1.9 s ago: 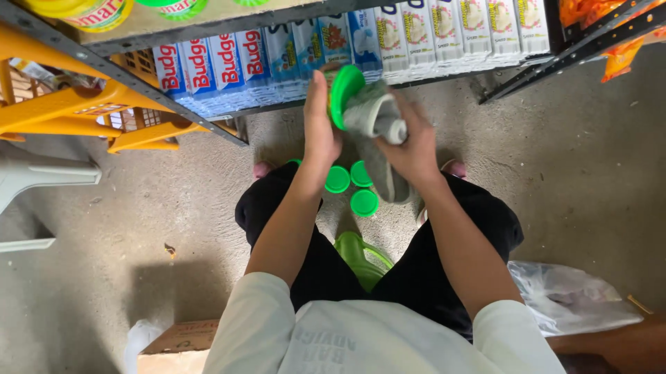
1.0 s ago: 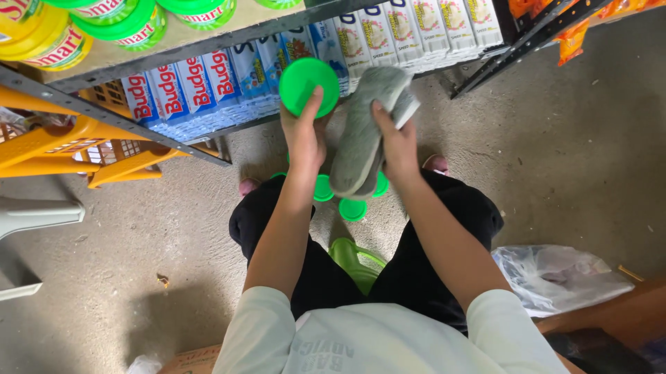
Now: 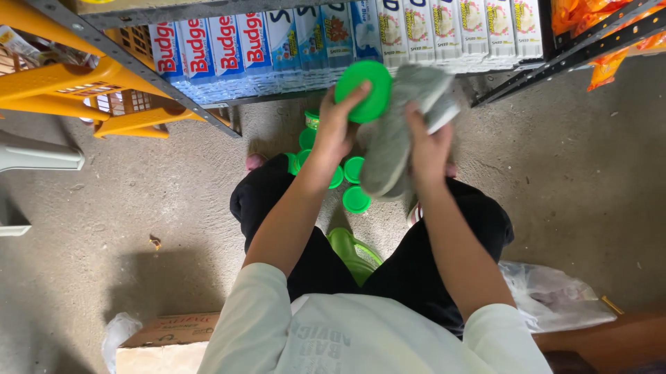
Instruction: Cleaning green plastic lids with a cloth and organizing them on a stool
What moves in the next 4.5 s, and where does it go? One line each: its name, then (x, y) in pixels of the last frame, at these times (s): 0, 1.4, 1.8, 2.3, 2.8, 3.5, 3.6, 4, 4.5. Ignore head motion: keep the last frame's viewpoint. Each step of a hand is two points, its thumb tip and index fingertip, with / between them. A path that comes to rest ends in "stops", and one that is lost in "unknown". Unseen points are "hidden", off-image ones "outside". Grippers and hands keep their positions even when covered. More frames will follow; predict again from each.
gray cleaning cloth: (404, 127) (445, 112) (410, 125) (391, 162) (378, 165) (384, 172) (371, 175) (419, 155) (431, 119)
green-lidded Smart tub: (363, 91) (392, 117) (373, 82) (383, 96) (377, 94) (399, 106) (377, 95) (395, 111) (375, 116)
left hand: (373, 88)/(353, 76) (399, 128)/(385, 90) (379, 103)/(373, 82) (378, 105)/(369, 70) (378, 99)/(366, 63) (399, 107)/(379, 69) (369, 101)/(359, 68) (388, 117)/(376, 78) (381, 123)/(369, 87)
right hand: (406, 106)/(426, 91) (452, 82)/(470, 83) (420, 105)/(432, 94) (390, 133)/(397, 119) (375, 137)/(383, 119) (368, 140)/(370, 126) (371, 140)/(373, 126) (391, 137)/(399, 126) (434, 102)/(451, 89)

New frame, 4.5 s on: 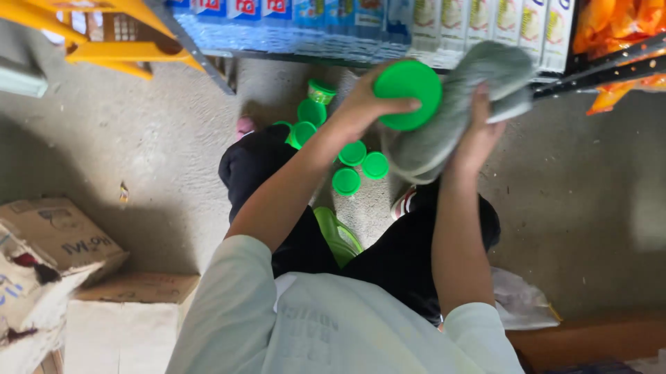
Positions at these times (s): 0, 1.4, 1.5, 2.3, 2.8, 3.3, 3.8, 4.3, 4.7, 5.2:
gray cleaning cloth: (463, 109) (421, 123) (414, 122) (383, 73) (364, 66) (369, 65) (408, 70) (458, 130) (539, 101) (477, 100)
green-lidded Smart tub: (407, 95) (428, 73) (448, 67) outside outside outside hidden hidden hidden hidden
green-lidded Smart tub: (303, 134) (303, 134) (303, 134) (303, 134) (303, 134) (303, 134) (303, 134) (305, 134) (307, 133) (369, 105)
left hand: (415, 102)/(406, 62) (406, 55)/(430, 51) (417, 53)/(435, 44) (386, 56)/(376, 26) (365, 45)/(361, 13) (371, 44)/(366, 11) (404, 72)/(388, 20) (358, 99)/(345, 89) (308, 138)/(297, 132) (361, 109)/(348, 104)
right hand: (474, 91)/(490, 81) (405, 105)/(460, 52) (437, 92)/(489, 42) unknown

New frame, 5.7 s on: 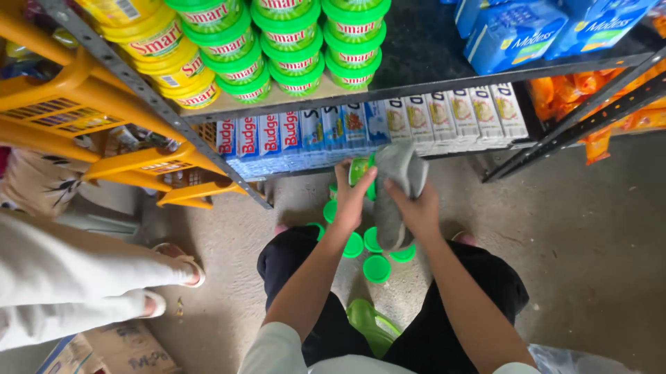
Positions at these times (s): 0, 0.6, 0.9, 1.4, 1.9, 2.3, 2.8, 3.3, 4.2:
gray cleaning cloth: (398, 192) (376, 189) (399, 172) (379, 184) (373, 193) (393, 191) (381, 198) (374, 199) (392, 203)
green-lidded Smart tub: (361, 175) (364, 161) (377, 181) (362, 162) (350, 157) (366, 160) (356, 163) (360, 167) (361, 154)
left hand: (372, 169)/(352, 160) (351, 149)/(357, 149) (368, 154)/(374, 152) (353, 145)/(359, 145) (340, 140)/(350, 141) (369, 152)/(368, 148) (341, 146)/(346, 144) (351, 147)/(359, 155) (369, 149)/(354, 146)
right hand: (387, 187)/(404, 170) (376, 200)/(394, 166) (397, 187)/(419, 152) (379, 200)/(392, 163) (376, 212)/(379, 172) (385, 193)/(399, 178) (374, 200)/(395, 172) (372, 214)/(377, 174) (386, 186)/(398, 173)

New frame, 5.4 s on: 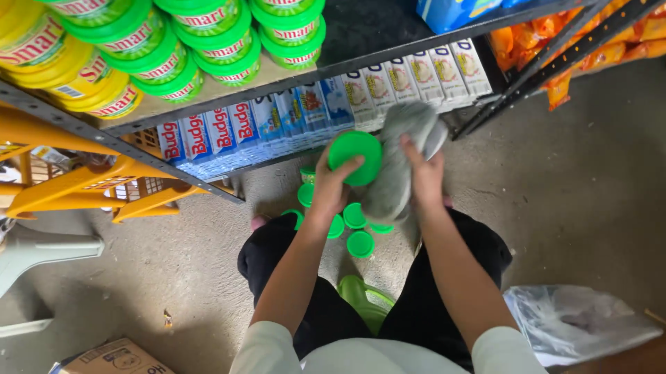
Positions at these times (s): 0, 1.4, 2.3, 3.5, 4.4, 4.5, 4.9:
gray cleaning cloth: (403, 158) (376, 180) (418, 156) (413, 158) (344, 114) (355, 117) (356, 156)
green-lidded Smart tub: (355, 158) (337, 146) (365, 156) (359, 175) (350, 148) (359, 151) (400, 80)
left hand: (367, 161)/(345, 134) (339, 139)/(322, 137) (370, 171)/(350, 127) (372, 176)/(362, 160) (350, 134)/(352, 131) (351, 135)/(358, 133) (334, 136)/(351, 141)
right hand: (401, 137)/(408, 130) (363, 176)/(376, 157) (425, 132)/(433, 125) (415, 131)/(422, 130) (348, 184)/(372, 131) (354, 175)/(356, 138) (385, 101)/(412, 70)

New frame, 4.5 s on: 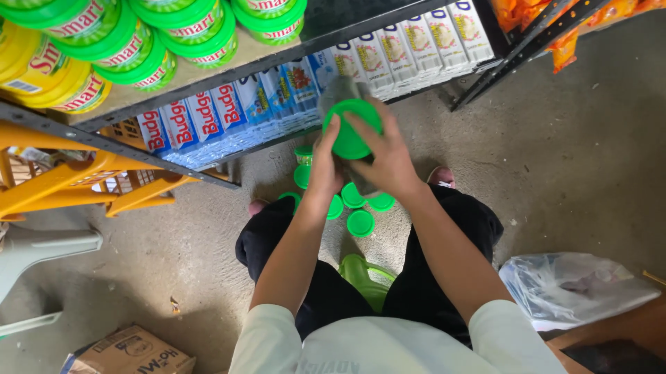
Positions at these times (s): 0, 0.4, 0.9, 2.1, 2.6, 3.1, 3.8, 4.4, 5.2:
gray cleaning cloth: (346, 91) (349, 134) (340, 134) (378, 140) (403, 101) (406, 109) (361, 140) (340, 133) (362, 96)
green-lidded Smart tub: (352, 129) (393, 46) outside hidden hidden hidden outside stops
green-lidded Smart tub: (360, 223) (360, 223) (360, 223) (360, 223) (360, 223) (362, 215) (325, 132) (313, 122) (337, 116)
left hand: (341, 112)/(350, 109) (324, 114)/(342, 118) (321, 116)/(336, 120) (328, 114)/(361, 119) (361, 231)/(355, 235) (363, 213)/(355, 216) (333, 117)/(328, 106) (307, 95)/(308, 94) (337, 76)/(332, 77)
right hand: (348, 155)/(347, 115) (376, 72)/(405, 34) (329, 25)/outside (360, 132)/(371, 110) (390, 118)/(422, 71) (390, 125)/(420, 79) (352, 135)/(366, 105) (332, 145)/(345, 101) (349, 109)/(373, 67)

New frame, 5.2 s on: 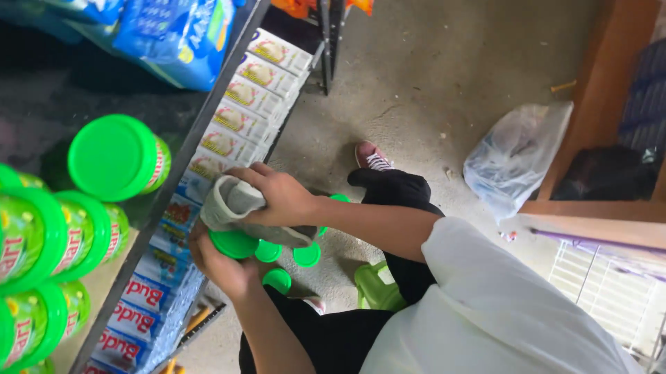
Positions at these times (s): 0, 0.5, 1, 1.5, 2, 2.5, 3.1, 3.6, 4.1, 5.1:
gray cleaning cloth: (237, 206) (235, 211) (230, 225) (230, 246) (239, 260) (248, 270) (252, 230) (252, 223) (256, 230) (252, 267)
green-lidded Smart tub: (233, 242) (227, 245) (223, 254) (209, 260) (197, 254) (210, 246) (229, 251) (243, 253) (245, 251) (211, 246)
left hand: (200, 215)/(198, 215) (187, 235)/(190, 229) (185, 238)/(190, 235) (183, 250)/(188, 253) (179, 243)/(184, 244) (181, 243)/(189, 241) (197, 241)/(198, 235) (209, 237)/(212, 233) (213, 233)/(214, 228) (190, 241)/(191, 245)
right hand: (237, 226)/(223, 175) (235, 234)/(224, 181) (228, 246)/(214, 196) (241, 266)/(213, 218) (246, 280)/(218, 228) (254, 283)/(223, 232) (250, 239)/(229, 203) (250, 235)/(229, 195) (241, 237)/(241, 191) (260, 282)/(226, 243)

